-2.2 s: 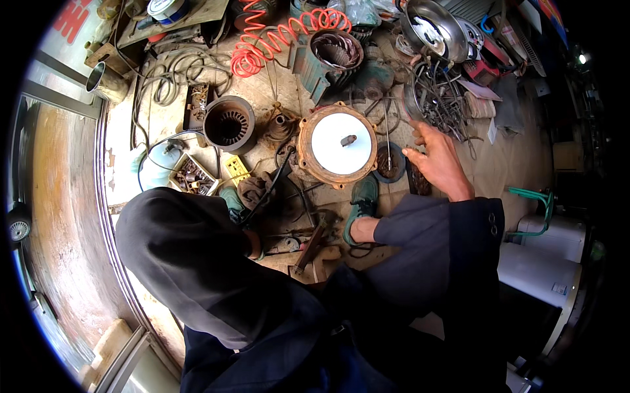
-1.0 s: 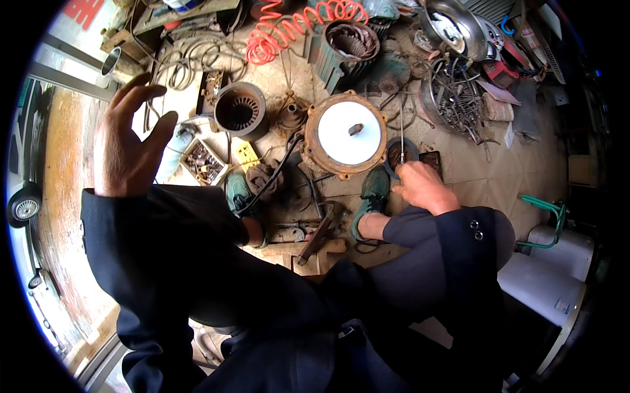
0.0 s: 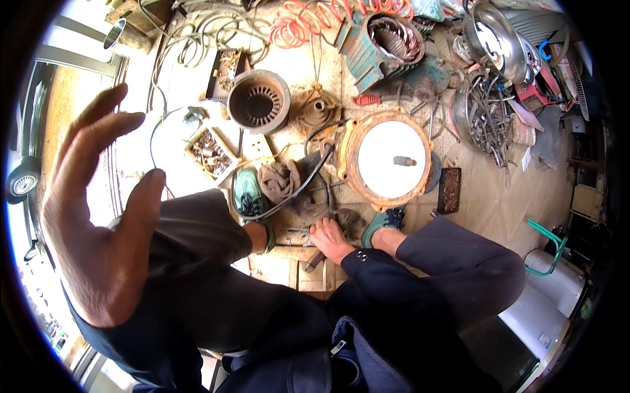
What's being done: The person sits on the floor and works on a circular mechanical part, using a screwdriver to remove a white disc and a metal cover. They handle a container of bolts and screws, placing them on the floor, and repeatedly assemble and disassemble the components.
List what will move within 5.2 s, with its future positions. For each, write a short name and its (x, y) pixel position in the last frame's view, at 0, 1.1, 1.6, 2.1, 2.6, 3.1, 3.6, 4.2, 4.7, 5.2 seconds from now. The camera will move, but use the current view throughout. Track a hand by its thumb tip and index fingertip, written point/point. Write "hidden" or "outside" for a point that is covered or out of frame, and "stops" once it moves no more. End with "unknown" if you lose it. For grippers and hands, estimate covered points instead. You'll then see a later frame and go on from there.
screwdriver with black and yellow handle: hidden (489, 212) (517, 168) (504, 175) (469, 191) (459, 207) (461, 210) (453, 202) (440, 197) (437, 202)
long screwdriver with dark handle: hidden hidden hidden (312, 207) (216, 179) hidden hidden (278, 149) (279, 146) (280, 143)
left hand: (139, 180)/(130, 119) (334, 216)/(324, 216) (339, 205)/(329, 203) (323, 211)/(307, 211) (234, 226)/(216, 222) (242, 170)/(225, 164) (252, 165)/(250, 149) (262, 164)/(251, 155) (268, 160)/(246, 152) (278, 156)/(264, 144)
right hand: (317, 235)/(319, 232) (479, 224)/(485, 223) (507, 202)/(518, 202) (497, 200)/(505, 197) (469, 209)/(477, 207) (459, 219)/(468, 223) (460, 222)/(470, 223) (451, 219)/(461, 213) (438, 206)/(447, 209) (425, 197)/(434, 201)

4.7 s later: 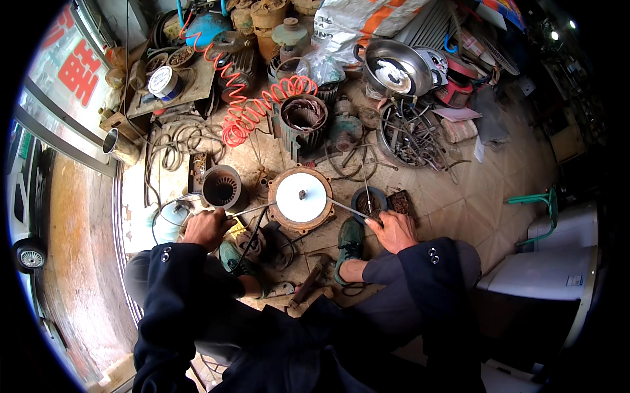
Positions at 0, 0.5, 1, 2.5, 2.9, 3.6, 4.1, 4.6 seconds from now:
white disc with center hole: (300, 197) (300, 197) (296, 195) (300, 197) (300, 197) (342, 194) stops
screwdriver with black and yellow handle: (359, 213) (365, 219) (357, 214) (352, 219) (349, 217) (333, 263) (295, 258) (295, 258)
long screwdriver with dark handle: (239, 213) (242, 213) (229, 215) (246, 222) (247, 220) (228, 208) (140, 151) (120, 159)
left hand: (233, 223)/(219, 221) (242, 221)/(232, 216) (226, 222)/(210, 227) (253, 223)/(238, 230) (256, 221)/(240, 230) (240, 211)/(243, 221) (147, 140)/(159, 158) (129, 146)/(149, 147)
right hand: (368, 222)/(383, 223) (358, 220)/(373, 222) (368, 219)/(386, 224) (349, 219)/(369, 223) (346, 219)/(365, 224) (331, 244)/(330, 257) (346, 236)/(350, 236) (349, 235)/(356, 234)

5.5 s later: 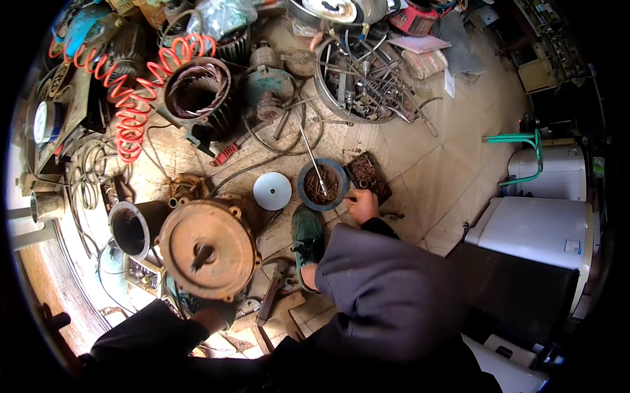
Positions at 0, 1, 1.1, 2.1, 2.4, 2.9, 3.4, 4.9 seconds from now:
long screwdriver with dark handle: (49, 316) hidden hidden (73, 267) (76, 266) (75, 268) (73, 268) (71, 280)
small metal sleeve ring: hidden hidden hidden (214, 274) (216, 249) (210, 247) (206, 257) (217, 243)
left hand: (40, 287)/(48, 280) (51, 266)/(63, 269) (50, 266)/(63, 269) (91, 271)/(105, 278) (95, 271)/(108, 276) (92, 273)/(105, 278) (93, 277)/(104, 281) (87, 287)/(98, 286)
right hand: (344, 201)/(346, 195) (335, 197)/(340, 195) (335, 197)/(339, 196) (233, 254)/(225, 249) (224, 240)/(220, 236) (218, 238)/(216, 230) (218, 263)/(207, 233) (226, 247)/(227, 231)

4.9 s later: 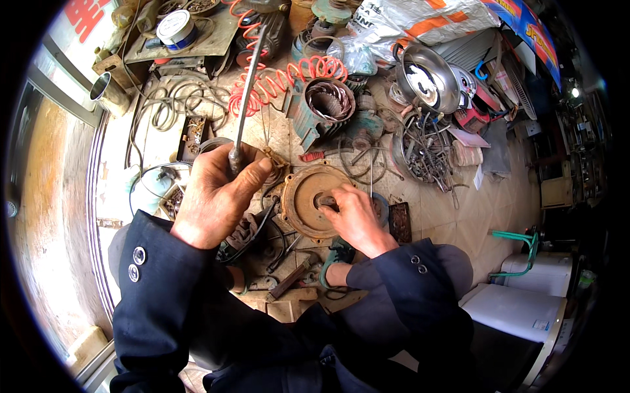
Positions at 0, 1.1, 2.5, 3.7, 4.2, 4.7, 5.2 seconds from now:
white disc with center hole: hidden hidden hidden hidden (407, 176) (340, 203) (330, 199)
long screwdriver with dark handle: (236, 147) (188, 139) (166, 144) (158, 151) (243, 149) (296, 172) (298, 191)
left hand: (270, 161)/(264, 168) (222, 150)/(222, 155) (184, 134)/(196, 144) (173, 145)/(187, 162) (272, 164)/(269, 170) (315, 192)/(306, 194) (315, 222)/(306, 214)
right hand: (325, 209)/(332, 199) (374, 213)/(388, 211) (362, 252)/(371, 250) (334, 205)/(344, 195) (395, 207)/(418, 161) (323, 235)/(359, 179) (336, 236)/(355, 185)

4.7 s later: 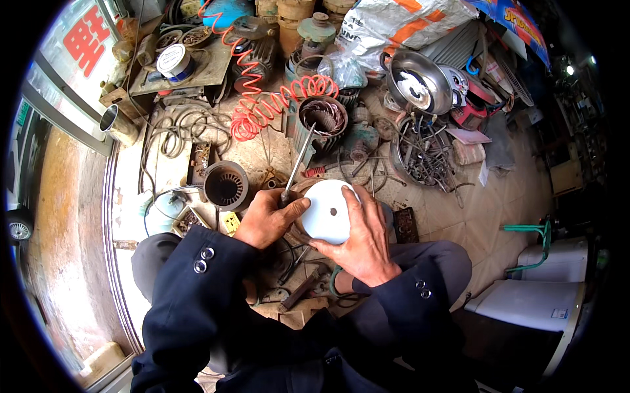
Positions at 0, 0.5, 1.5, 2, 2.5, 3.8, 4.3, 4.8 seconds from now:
white disc with center hole: (330, 211) (323, 208) (321, 210) (321, 211) (321, 210) (319, 212) stops
long screwdriver with dark handle: (289, 187) (294, 203) (289, 196) (291, 202) (291, 195) (296, 172) (299, 181) (214, 142)
left hand: (307, 202)/(301, 206) (310, 231)/(304, 225) (297, 216)/(290, 213) (300, 221)/(291, 223) (297, 213)/(290, 213) (303, 182)/(283, 189) (302, 190)/(285, 192) (229, 147)/(226, 152)
right hand: (319, 242)/(346, 187) (333, 242)/(345, 194) (327, 242)/(329, 206) (332, 242)/(329, 206) (326, 244)/(330, 209) (335, 181)/(332, 191) (327, 192)/(337, 180) (350, 196)/(358, 183)

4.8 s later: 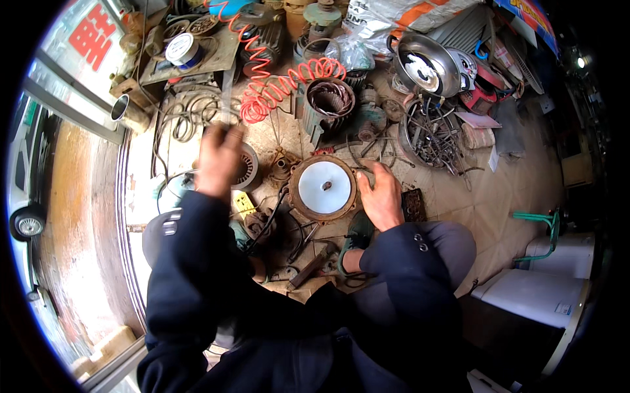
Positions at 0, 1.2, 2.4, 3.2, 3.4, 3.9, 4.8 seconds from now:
long screwdriver with dark handle: (224, 123) (133, 157) (124, 161) (141, 152) (145, 149) (149, 146) (153, 148)
claw hammer with wooden handle: (312, 266) (312, 266) (338, 265) (334, 210) (331, 209) (340, 227) (317, 258)
left hand: (239, 126)/(236, 132) (134, 147)/(150, 145) (135, 152)/(144, 148) (152, 145)/(159, 141) (154, 143)/(162, 140) (159, 141)/(166, 138) (155, 140)/(171, 146)
right hand: (358, 175)/(366, 162) (358, 186)/(361, 169) (331, 268)/(334, 275) (338, 218)/(346, 223) (337, 219)/(347, 224) (342, 242)/(351, 238) (323, 258)/(328, 253)

